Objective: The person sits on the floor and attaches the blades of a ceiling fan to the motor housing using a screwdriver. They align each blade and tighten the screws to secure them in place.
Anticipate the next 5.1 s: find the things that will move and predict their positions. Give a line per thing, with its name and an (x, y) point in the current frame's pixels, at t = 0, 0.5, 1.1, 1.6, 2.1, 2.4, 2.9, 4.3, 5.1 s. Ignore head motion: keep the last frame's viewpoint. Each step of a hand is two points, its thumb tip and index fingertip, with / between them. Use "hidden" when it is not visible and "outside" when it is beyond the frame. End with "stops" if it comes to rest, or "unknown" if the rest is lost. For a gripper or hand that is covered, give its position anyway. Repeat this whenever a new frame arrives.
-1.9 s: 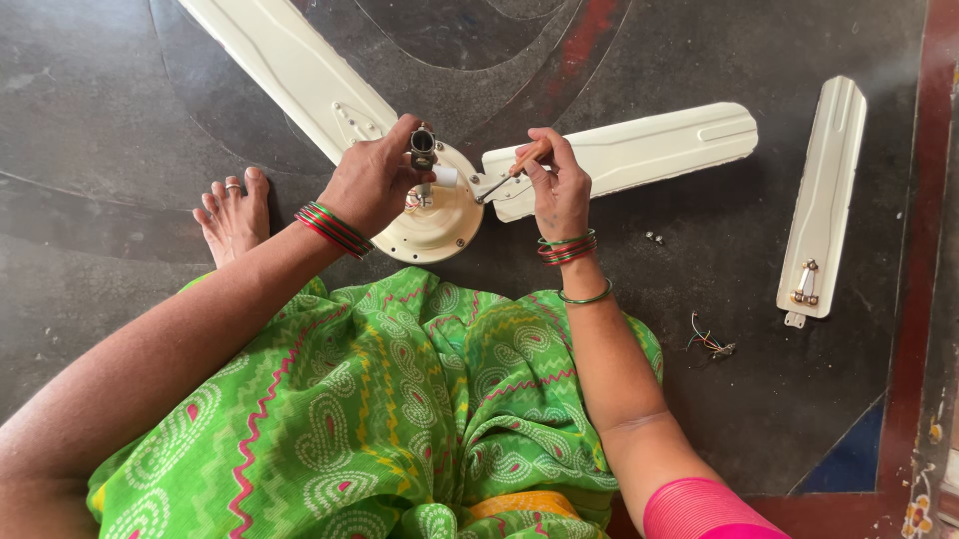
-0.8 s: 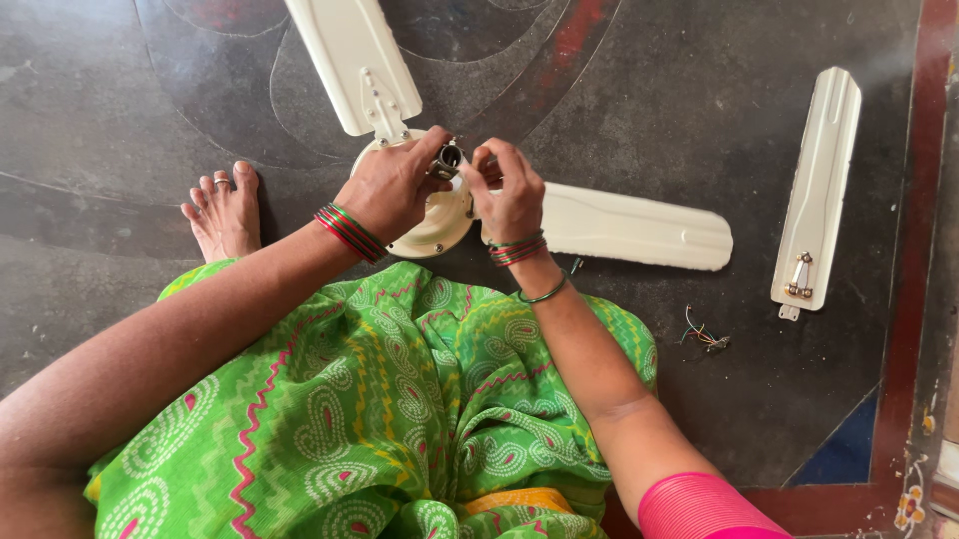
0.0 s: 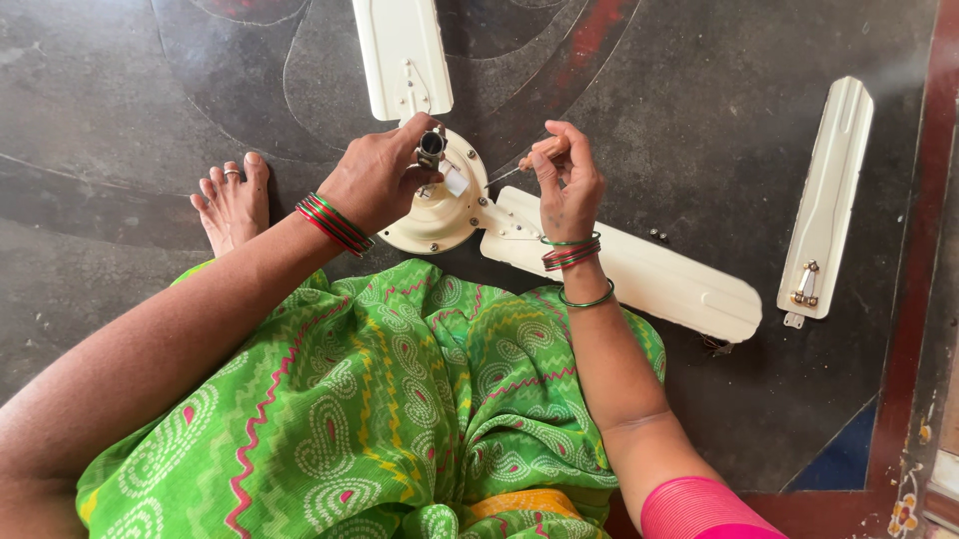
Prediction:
orange-handled screwdriver: (526, 162) (515, 167) (510, 168) (503, 167) (494, 171) (493, 176) (494, 180) (490, 194) (505, 177)
left hand: (438, 175)/(431, 133) (430, 173)/(430, 138) (432, 175)/(433, 137) (431, 179)/(434, 136) (432, 179)/(435, 138) (437, 181)/(436, 142) (437, 183)/(440, 140) (430, 160)/(411, 119) (419, 154)/(395, 105)
right hand: (536, 149)/(546, 126) (528, 157)/(534, 115) (522, 162)/(521, 124) (499, 162)/(507, 141) (484, 159)/(500, 143) (479, 160)/(497, 148) (482, 162)/(502, 151) (487, 178)/(500, 156) (510, 164)/(520, 144)

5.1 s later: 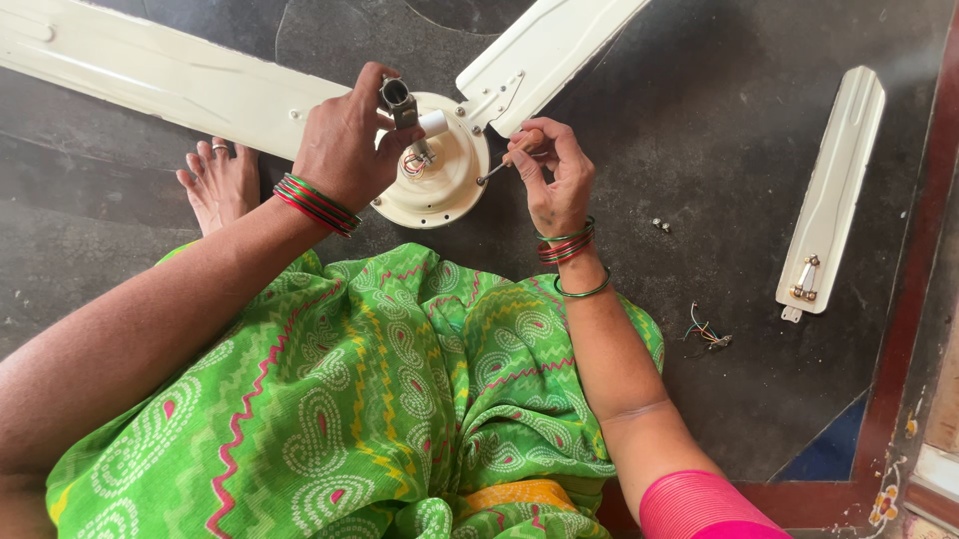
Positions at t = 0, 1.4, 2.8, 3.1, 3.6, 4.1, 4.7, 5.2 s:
orange-handled screwdriver: (508, 159) (496, 162) (481, 179) (483, 183) (499, 170) (501, 165) (503, 162) (499, 157)
left hand: (417, 132)/(393, 78) (431, 141)/(406, 98) (417, 141)/(398, 95) (418, 138)/(396, 92) (428, 140)/(399, 87) (426, 133)/(398, 86) (422, 139)/(407, 97) (290, 106)/(261, 69)
right hand: (514, 145)/(524, 123) (493, 152)/(502, 136) (463, 157)/(503, 164) (464, 164)/(506, 156) (489, 150)/(516, 143) (490, 155)/(508, 146) stops

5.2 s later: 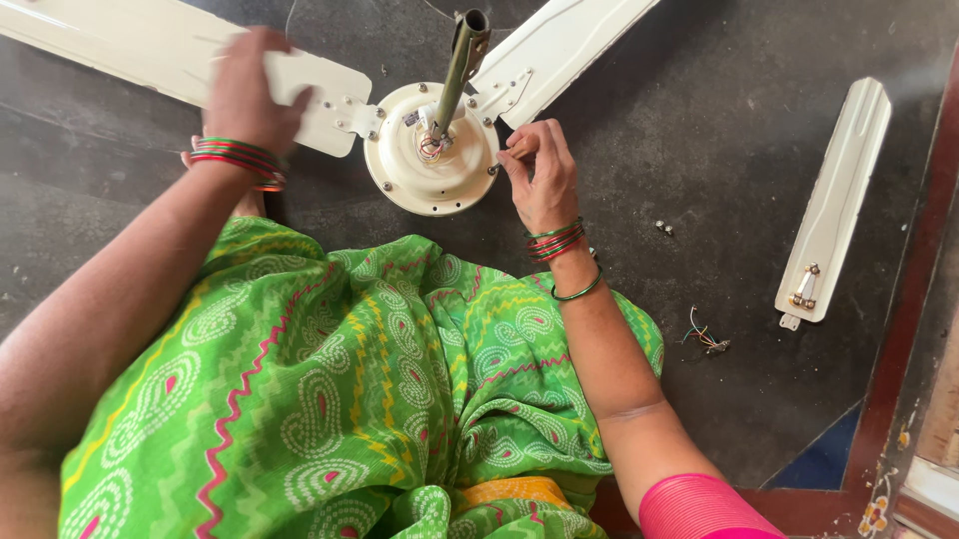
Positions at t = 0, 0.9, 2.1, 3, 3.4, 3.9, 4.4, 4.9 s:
cream ceiling fan with two blades and downrod: (432, 150) (434, 144) (501, 145) (490, 155) (490, 145) (490, 135) stops
orange-handled screwdriver: (511, 153) (513, 140) (559, 171) (486, 168) (484, 165) (482, 155) (480, 151) (475, 157)
left hand: (308, 92)/(282, 53) outside (70, 229)/(50, 232) (165, 129)/(110, 72) (324, 226)/(324, 121) (317, 222)/(314, 129) stops
right hand: (499, 149)/(515, 142) (497, 134)/(515, 129) (546, 175)/(558, 167) (482, 167)/(497, 154) (480, 165)/(496, 150) (476, 157)/(490, 143) (474, 152)/(492, 128) (462, 157)/(474, 150)

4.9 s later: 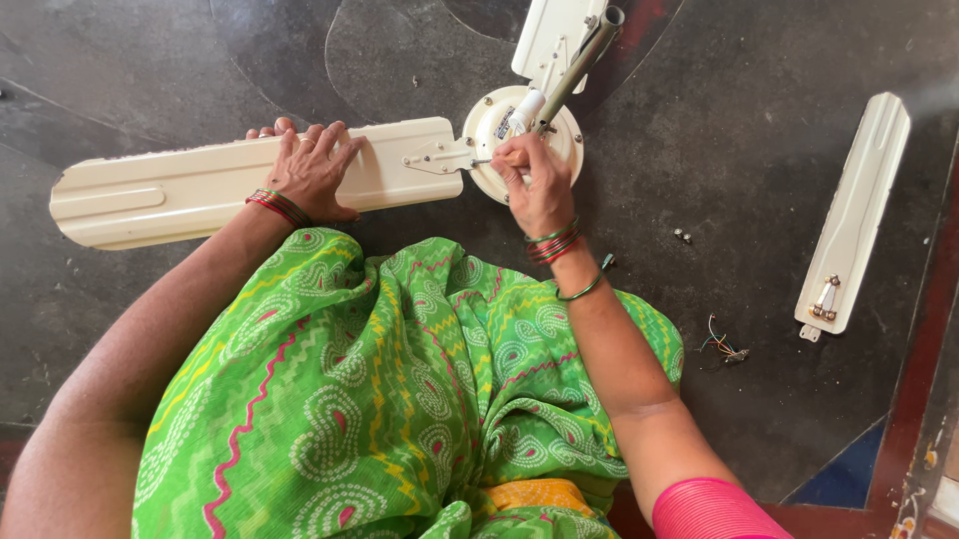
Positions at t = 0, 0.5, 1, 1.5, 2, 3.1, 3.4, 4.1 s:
orange-handled screwdriver: (505, 159) (509, 153) (501, 155) (506, 155) (499, 148) (498, 153) (498, 153) (489, 147)

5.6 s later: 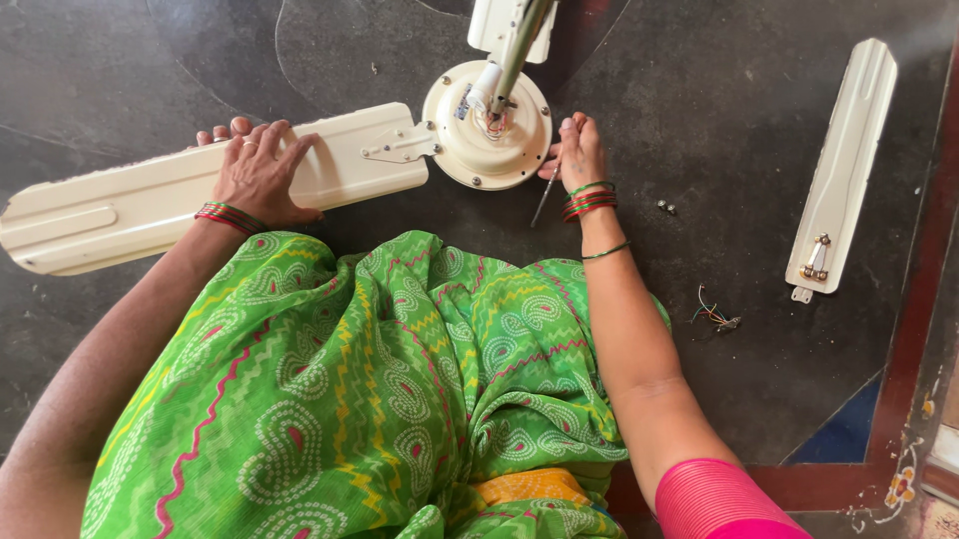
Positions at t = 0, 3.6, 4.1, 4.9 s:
cream ceiling fan with two blades and downrod: (487, 126) (519, 62) stops
orange-handled screwdriver: (550, 183) (939, 306) (931, 234) (708, 169)
separate cream fan blade: (842, 168) outside outside outside
right hand: (569, 119)/(566, 123) outside outside (739, 127)/(731, 135)

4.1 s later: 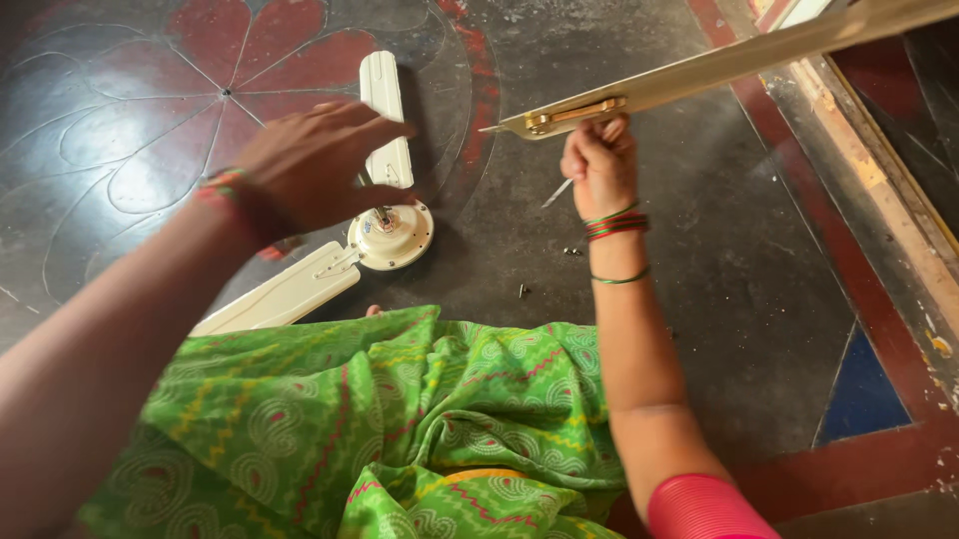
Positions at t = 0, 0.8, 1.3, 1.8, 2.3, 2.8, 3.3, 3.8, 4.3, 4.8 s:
orange-handled screwdriver: (566, 186) (496, 226) (507, 241) (534, 233) (525, 224) (557, 247) (557, 255) (549, 257) (545, 259) (525, 244)
separate cream fan blade: (734, 63) (558, 130) (529, 156) (503, 169) (507, 173) (573, 196) (583, 203) (576, 202) (570, 213) (568, 212)
left hand: (413, 199)/(405, 130) (443, 197)/(463, 218) (426, 225)/(435, 217) (411, 223)/(405, 207) (411, 228)/(408, 214) (411, 243)/(407, 238) (422, 263)/(423, 259) (427, 268)/(425, 261) (439, 278)/(431, 260) (460, 255)/(481, 268)
right hand: (584, 127)/(600, 141) (496, 195)/(498, 202) (501, 195)/(499, 190) (535, 170)/(542, 185) (510, 188)/(515, 190) (549, 216)/(562, 212) (551, 226)/(563, 220) (540, 228)/(552, 223) (525, 234)/(536, 237) (507, 236)/(519, 250)

